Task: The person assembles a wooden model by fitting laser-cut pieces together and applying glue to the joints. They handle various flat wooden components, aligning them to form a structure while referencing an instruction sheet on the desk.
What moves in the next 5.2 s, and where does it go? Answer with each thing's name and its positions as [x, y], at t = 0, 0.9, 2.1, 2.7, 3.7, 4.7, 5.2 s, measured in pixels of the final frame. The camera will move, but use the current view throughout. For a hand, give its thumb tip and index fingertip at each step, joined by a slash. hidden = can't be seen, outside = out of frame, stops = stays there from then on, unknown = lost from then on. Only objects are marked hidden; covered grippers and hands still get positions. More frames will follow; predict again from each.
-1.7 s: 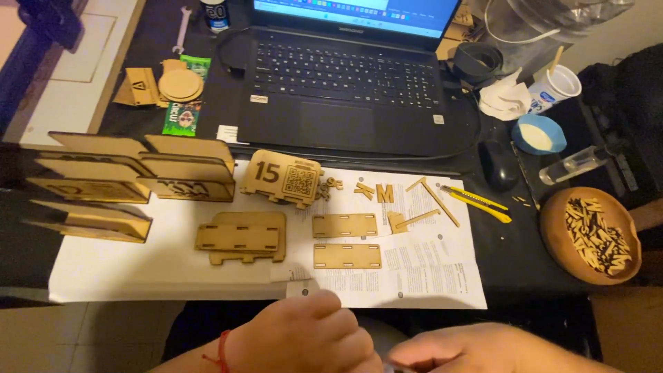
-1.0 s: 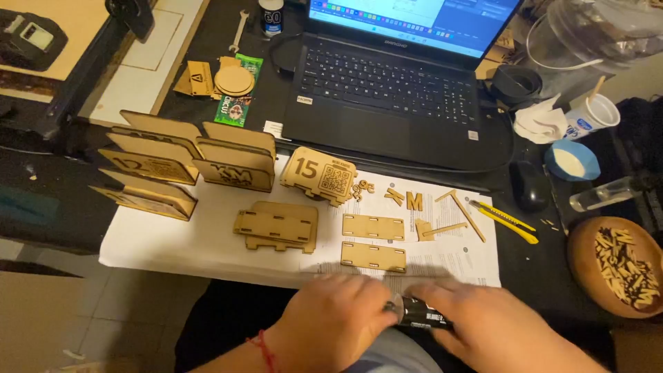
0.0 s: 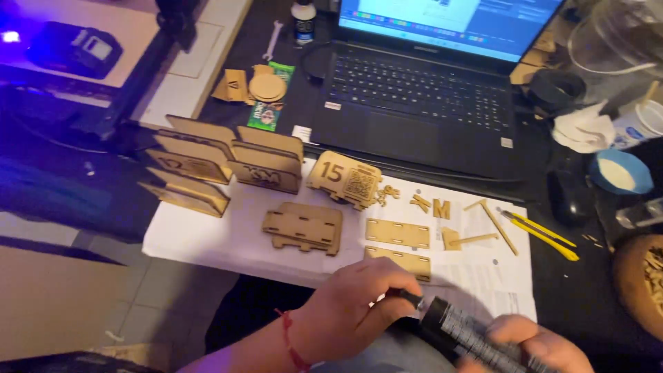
black Unipox glue tube: [487, 344] [502, 289] [522, 240] [472, 232] [479, 234] [450, 223] [476, 229]
small black glue cap: [406, 298] [408, 272] hidden [377, 269] hidden hidden hidden
left hand: [409, 303]/[416, 295] [401, 269]/[408, 273] [128, 236]/[139, 238] [378, 272]/[365, 268] [363, 266]/[364, 264] [372, 263]/[365, 253] [373, 260]/[368, 250]

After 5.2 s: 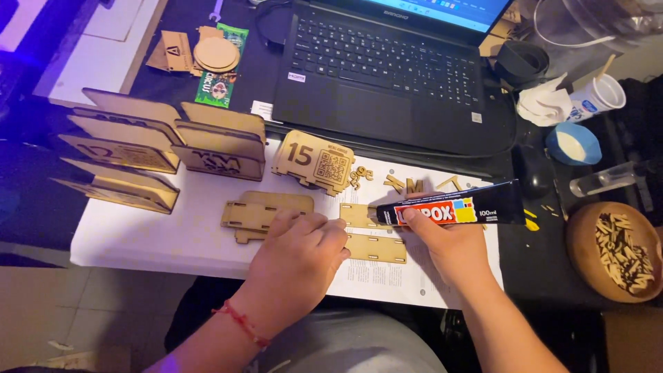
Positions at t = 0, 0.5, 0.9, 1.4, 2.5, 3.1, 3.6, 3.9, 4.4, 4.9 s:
black Unipox glue tube: [448, 209] [443, 207] [440, 207] [457, 212] [455, 212] [480, 217] [479, 218] [488, 217] [468, 216] [476, 219]
right hand: [406, 211]/[410, 202] [400, 210]/[401, 198] [399, 209]/[400, 199] [413, 213]/[415, 208] [414, 213]/[417, 215] [439, 215]/[450, 207] [438, 216]/[448, 212] [447, 215]/[455, 208] [424, 216]/[432, 214] [435, 217]/[443, 212]

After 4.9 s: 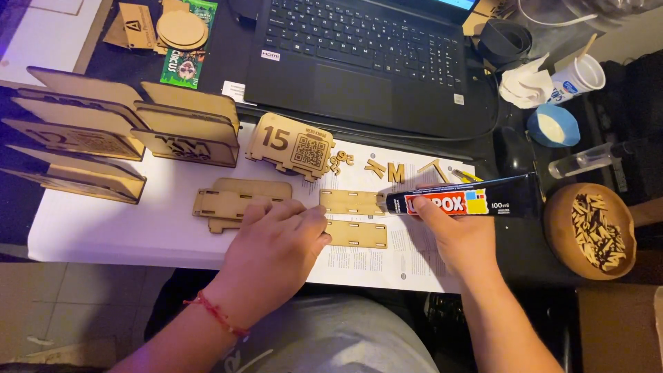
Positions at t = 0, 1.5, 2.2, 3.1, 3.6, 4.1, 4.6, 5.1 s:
black Unipox glue tube: [459, 201] [473, 181] [491, 119] [457, 200] [464, 199] [485, 207] [463, 214] [457, 210]
small black glue cap: hidden hidden [196, 232] [288, 242] [280, 246] [162, 241] hidden hidden
left hand: [325, 238]/[318, 223] [248, 227]/[266, 221] [206, 237]/[208, 223] [285, 252]/[287, 239] [277, 256]/[279, 242] [160, 218]/[168, 228] [207, 232]/[218, 190] [207, 235]/[218, 202]
right hand: [418, 200]/[427, 194] [474, 172]/[446, 175] [505, 108]/[458, 108] [423, 199]/[423, 183] [433, 194]/[436, 176] [474, 203]/[460, 186] [452, 209]/[440, 192] [444, 207]/[430, 193]

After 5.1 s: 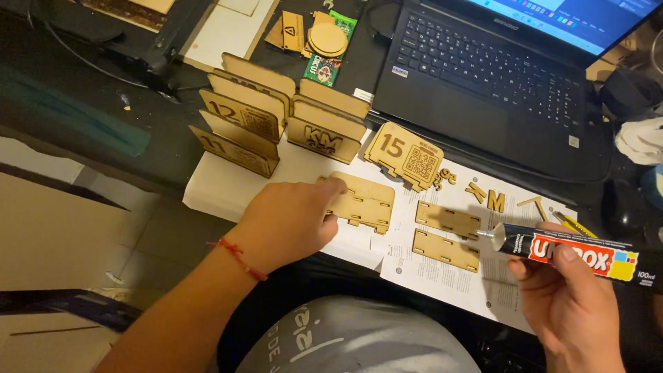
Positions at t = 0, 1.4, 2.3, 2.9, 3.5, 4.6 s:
slotted rectangular wooden plate: hidden [357, 200] [361, 188] [368, 191] [374, 189] [379, 189]
left hand: [325, 220]/[335, 194] [324, 232]/[338, 204] [329, 223]/[343, 194] [336, 188]/[349, 178] [345, 195]/[350, 200] [360, 182]/[354, 191]

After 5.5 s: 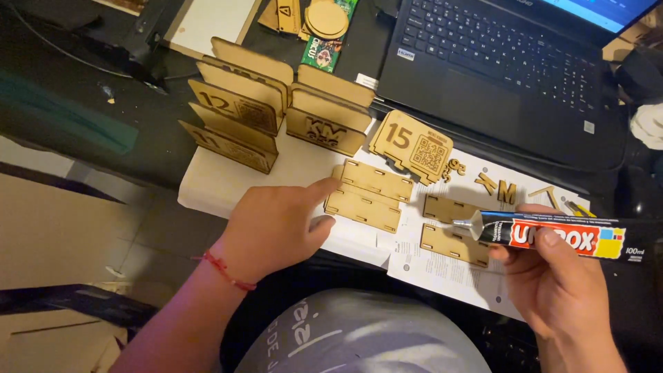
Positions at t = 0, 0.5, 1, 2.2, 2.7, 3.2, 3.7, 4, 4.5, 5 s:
black Unipox glue tube: [559, 236] [544, 222] [544, 220] [433, 196] [441, 198] [450, 201] [459, 203] [466, 205] [481, 210] [496, 216]
slotted rectangular wooden plate: [363, 209] [374, 193] [373, 212] [366, 206] stops
left hand: [328, 222]/[333, 186] [333, 195]/[323, 202] [319, 206]/[324, 217] [335, 210]/[342, 181] stops
right hand: [543, 231]/[525, 212] [528, 219]/[510, 202] [526, 216]/[510, 197] [387, 197]/[392, 178] [393, 198]/[399, 180] [404, 200]/[409, 182] [412, 202]/[417, 186] [419, 203]/[423, 190] [434, 207]/[435, 193] [448, 211]/[452, 199]

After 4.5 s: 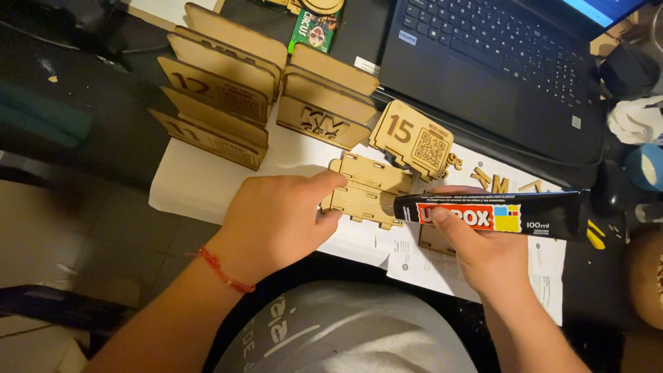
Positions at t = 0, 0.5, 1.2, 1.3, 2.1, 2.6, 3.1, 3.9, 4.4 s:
black Unipox glue tube: [487, 213] [499, 218] [490, 231] [479, 229] [574, 191] [568, 190] [489, 200] [457, 194] [464, 185]
right hand: [438, 209]/[438, 193] [450, 212]/[453, 199] [436, 229]/[440, 204] [421, 228]/[425, 206] [532, 183]/[521, 159] [549, 193]/[523, 164] [480, 211]/[455, 201] [425, 200]/[421, 180] [433, 191]/[430, 173]

